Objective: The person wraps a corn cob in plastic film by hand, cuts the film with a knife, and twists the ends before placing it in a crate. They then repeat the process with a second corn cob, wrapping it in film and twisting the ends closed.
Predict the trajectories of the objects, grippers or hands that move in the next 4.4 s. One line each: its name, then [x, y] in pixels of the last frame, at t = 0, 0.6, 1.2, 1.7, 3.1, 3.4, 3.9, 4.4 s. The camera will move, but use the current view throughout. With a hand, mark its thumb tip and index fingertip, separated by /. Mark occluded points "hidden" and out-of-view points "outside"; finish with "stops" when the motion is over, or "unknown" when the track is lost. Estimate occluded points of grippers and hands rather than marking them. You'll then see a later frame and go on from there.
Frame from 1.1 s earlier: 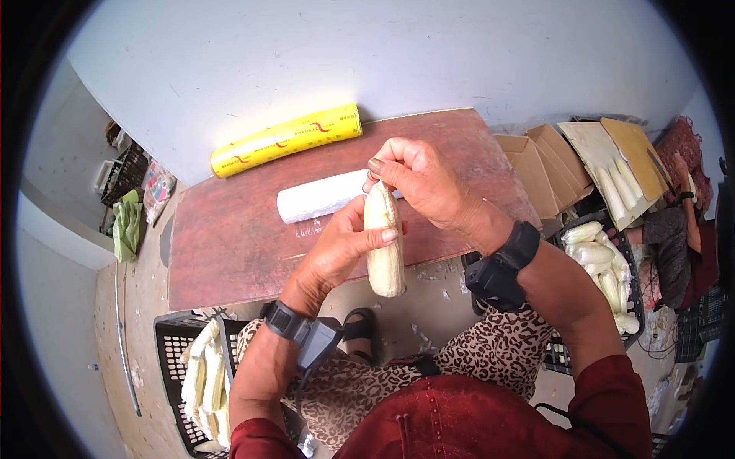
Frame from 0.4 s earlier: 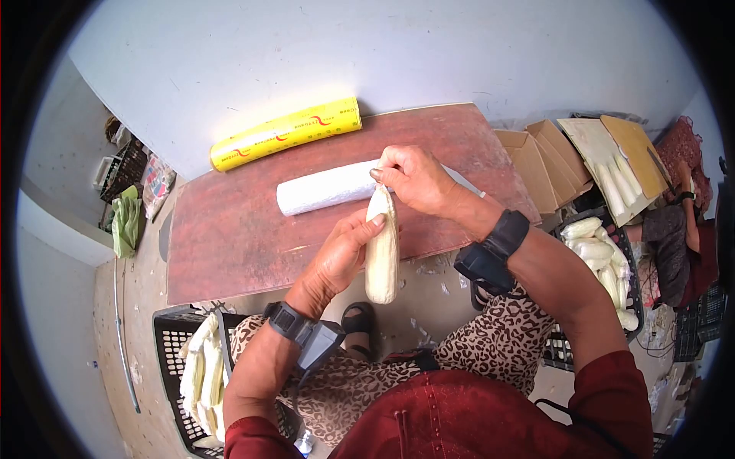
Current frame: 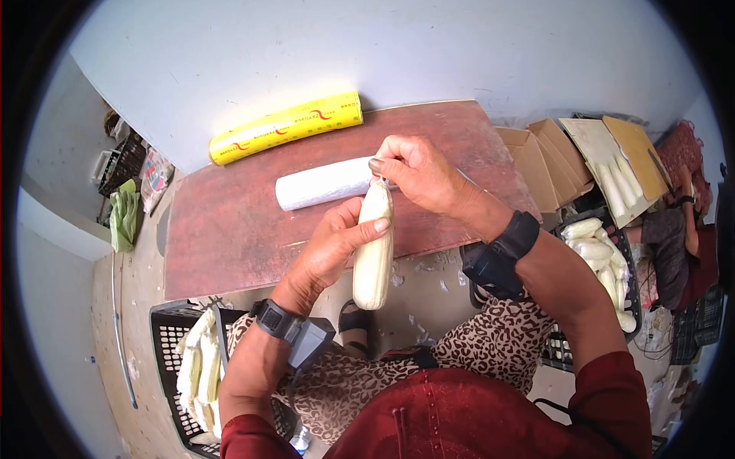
film-wrapped corn cob: [373, 247] [373, 246] [370, 245] [371, 245] [376, 255] [377, 261] [380, 263] [375, 258]
left hand: [383, 221]/[389, 212] [388, 213]/[395, 222] [385, 210]/[391, 219] [390, 214]/[395, 221] [397, 226]/[395, 233] [405, 231]/[401, 240] [409, 234]/[403, 241] [403, 228]/[398, 233]
right hand: [372, 164]/[379, 174] [369, 163]/[375, 173] [383, 142]/[383, 156] [373, 172]/[376, 181] [374, 180]/[387, 186] [377, 169]/[389, 177] stops

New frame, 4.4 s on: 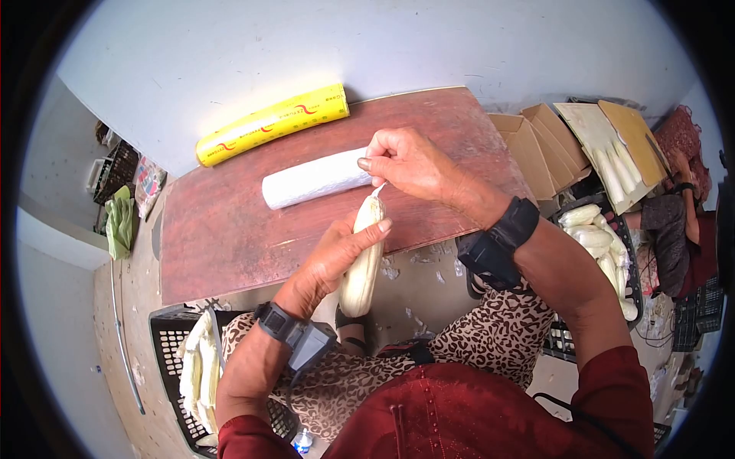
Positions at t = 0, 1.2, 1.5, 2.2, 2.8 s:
film-wrapped corn cob: [363, 256] [340, 253] [335, 262] [349, 222] [351, 216]
left hand: [390, 224]/[386, 228] [361, 225]/[372, 228] [352, 234]/[373, 233] [355, 206]/[361, 176] [377, 216]/[347, 191]
right hand: [359, 162]/[372, 167] [347, 174]/[342, 180] [342, 176]/[337, 186] [352, 140]/[356, 150] [343, 167]/[354, 169]

